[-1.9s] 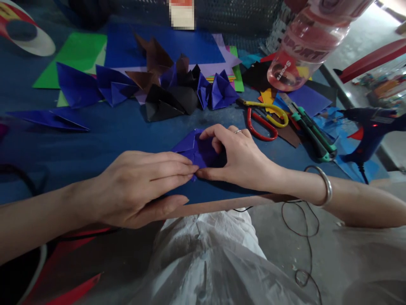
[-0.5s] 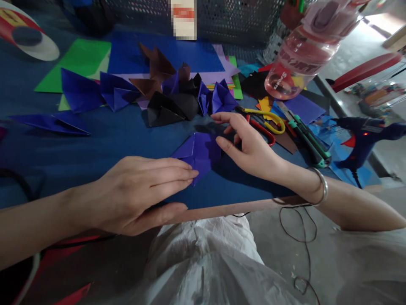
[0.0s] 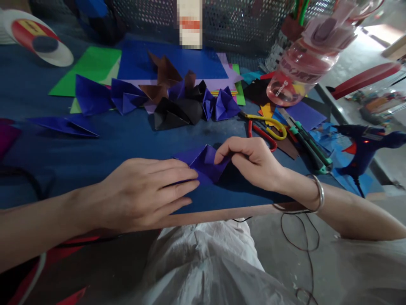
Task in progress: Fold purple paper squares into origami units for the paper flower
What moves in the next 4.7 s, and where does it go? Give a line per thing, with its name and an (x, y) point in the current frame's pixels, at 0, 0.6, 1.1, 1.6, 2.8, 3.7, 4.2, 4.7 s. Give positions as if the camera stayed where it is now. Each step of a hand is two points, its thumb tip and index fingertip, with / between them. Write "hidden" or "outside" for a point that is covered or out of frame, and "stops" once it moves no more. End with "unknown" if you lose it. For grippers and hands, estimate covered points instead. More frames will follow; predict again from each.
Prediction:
purple folded paper unit: (204, 163) (201, 162) (199, 159) (195, 158) (198, 154) stops
left hand: (187, 198)/(198, 187) (169, 167)/(198, 161) (168, 180)/(195, 178) (165, 187)/(195, 184) (189, 204)/(204, 182) (187, 205)/(208, 183) (187, 206)/(206, 182) (186, 200)/(203, 184)
right hand: (234, 158)/(216, 165) (211, 179)/(210, 180) (218, 180)/(205, 179) (206, 165)/(210, 168) (204, 161)/(209, 153) (218, 157)/(207, 148) (216, 156)/(209, 149) (216, 161)/(208, 149)

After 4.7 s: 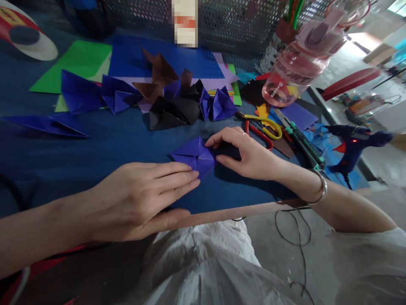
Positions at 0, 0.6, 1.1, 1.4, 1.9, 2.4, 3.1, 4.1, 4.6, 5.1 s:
purple folded paper unit: (197, 156) (197, 157) (197, 157) (197, 157) (196, 157) (195, 159) (204, 142) (200, 149) (197, 135) (204, 134)
left hand: (185, 202)/(202, 184) (186, 210)/(204, 186) (186, 210)/(197, 186) (183, 212)/(199, 187) (178, 213)/(198, 189) (191, 146)/(193, 131) (199, 138)/(189, 114) (202, 131)/(191, 135) (197, 117)/(188, 134) (208, 142)/(201, 145)
right hand: (214, 161)/(206, 149) (209, 169)/(206, 147) (220, 162)/(207, 148) (202, 175)/(204, 146) (216, 157)/(207, 147) (203, 167)/(203, 141) (208, 157)/(210, 124) (204, 165)/(210, 124) (213, 148)/(208, 133) (225, 132)/(223, 114)

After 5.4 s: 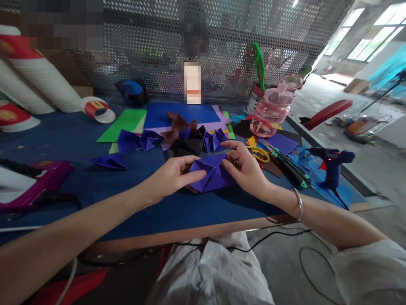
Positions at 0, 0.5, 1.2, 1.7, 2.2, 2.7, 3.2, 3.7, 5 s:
purple folded paper unit: (211, 173) (207, 166) (212, 157) (210, 162) (210, 165) (212, 166) (209, 165) (208, 164) (213, 155)
left hand: (214, 176)/(210, 169) (209, 167)/(205, 164) (206, 165)/(209, 160) (211, 171)/(202, 176) (213, 182)/(208, 185) (204, 168)/(206, 163) (205, 172)/(205, 153) (201, 169)/(202, 147) (204, 169)/(201, 158)
right hand: (220, 161)/(220, 147) (208, 177)/(213, 169) (215, 165)/(218, 161) (215, 165)/(217, 154) (209, 176)/(209, 170) (212, 176)/(216, 173) (212, 179)/(218, 173) (212, 170)/(215, 166) (214, 165)/(220, 161)

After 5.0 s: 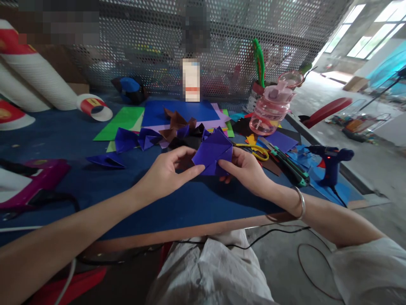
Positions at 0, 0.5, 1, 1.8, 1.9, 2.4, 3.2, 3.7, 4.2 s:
purple folded paper unit: (213, 153) (213, 157) (213, 160) (206, 169) (204, 169) (206, 163) (201, 174) (196, 166) (200, 175)
left hand: (203, 168)/(200, 157) (203, 169)/(198, 174) (200, 167)/(203, 170) (197, 168)/(201, 154) (196, 168)/(199, 165) (209, 174)/(204, 171) (210, 171)/(206, 171) (210, 174)/(204, 171) (211, 177)/(207, 170)
right hand: (213, 164)/(219, 160) (213, 169)/(218, 160) (211, 173)/(215, 166) (212, 176)/(211, 173) (209, 177)/(207, 169) (210, 173)/(211, 179) (211, 174)/(218, 181) (213, 174)/(207, 170) (211, 175)/(211, 178)

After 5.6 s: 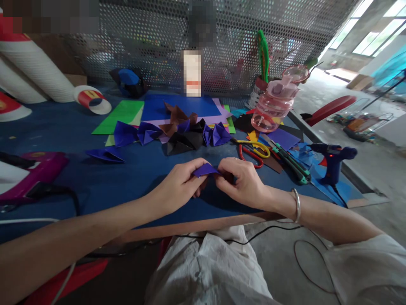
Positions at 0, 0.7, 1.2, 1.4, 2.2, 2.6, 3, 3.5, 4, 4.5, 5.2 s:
purple folded paper unit: (206, 170) (211, 162) (210, 158) (211, 157) (205, 173) (206, 169) (201, 157) (198, 154) stops
red and yellow scissors: (251, 150) (251, 150) (251, 150) (251, 150) (251, 150) (251, 150) (251, 150) (250, 149) (254, 136) (243, 119) (242, 130)
left hand: (209, 175)/(208, 180) (205, 165)/(201, 177) (205, 164)/(198, 180) (206, 163)/(200, 177) (201, 175)/(204, 182) (208, 167)/(204, 180) (204, 157)/(195, 172) (202, 158)/(192, 173) stops
right hand: (216, 175)/(226, 183) (214, 165)/(222, 175) (212, 164)/(225, 176) (214, 161)/(222, 173) (210, 180)/(224, 191) (211, 177)/(217, 188) (218, 158)/(222, 167) (252, 153)/(249, 146) (255, 142)/(254, 133) (233, 129)/(238, 121) (283, 161)/(288, 161)

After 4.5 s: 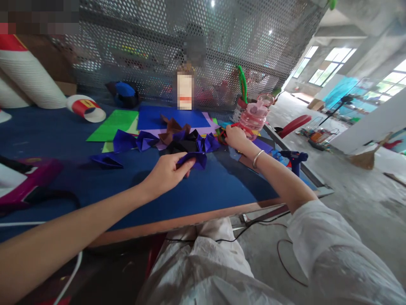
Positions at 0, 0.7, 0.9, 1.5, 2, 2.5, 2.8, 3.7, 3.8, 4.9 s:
purple folded paper unit: (193, 159) (195, 160) (195, 160) (195, 161) (195, 160) (194, 159) (195, 159) (185, 147) (183, 146) (192, 165)
green and black utility knives: hidden (261, 161) (260, 160) (228, 131) (235, 136) stops
dark blue hot glue gun: (295, 160) (295, 160) (295, 160) (295, 160) (295, 160) (297, 159) (296, 160) (245, 135) (239, 135) (287, 152)
left hand: (197, 161)/(189, 172) (198, 162)/(189, 172) (198, 162)/(189, 172) (197, 163)/(189, 174) (197, 163)/(189, 172) (198, 162)/(189, 172) (198, 163)/(189, 172) (191, 151)/(187, 155) (189, 150)/(185, 154) (192, 164)/(196, 162)
right hand: (221, 139)/(225, 133) (261, 164)/(265, 164) (256, 160)/(260, 162) (227, 135)/(232, 129) (293, 141)/(292, 135) (286, 159)/(291, 168) (285, 161)/(292, 170) (232, 144)/(230, 146) (227, 144)/(225, 146) (277, 155)/(282, 161)

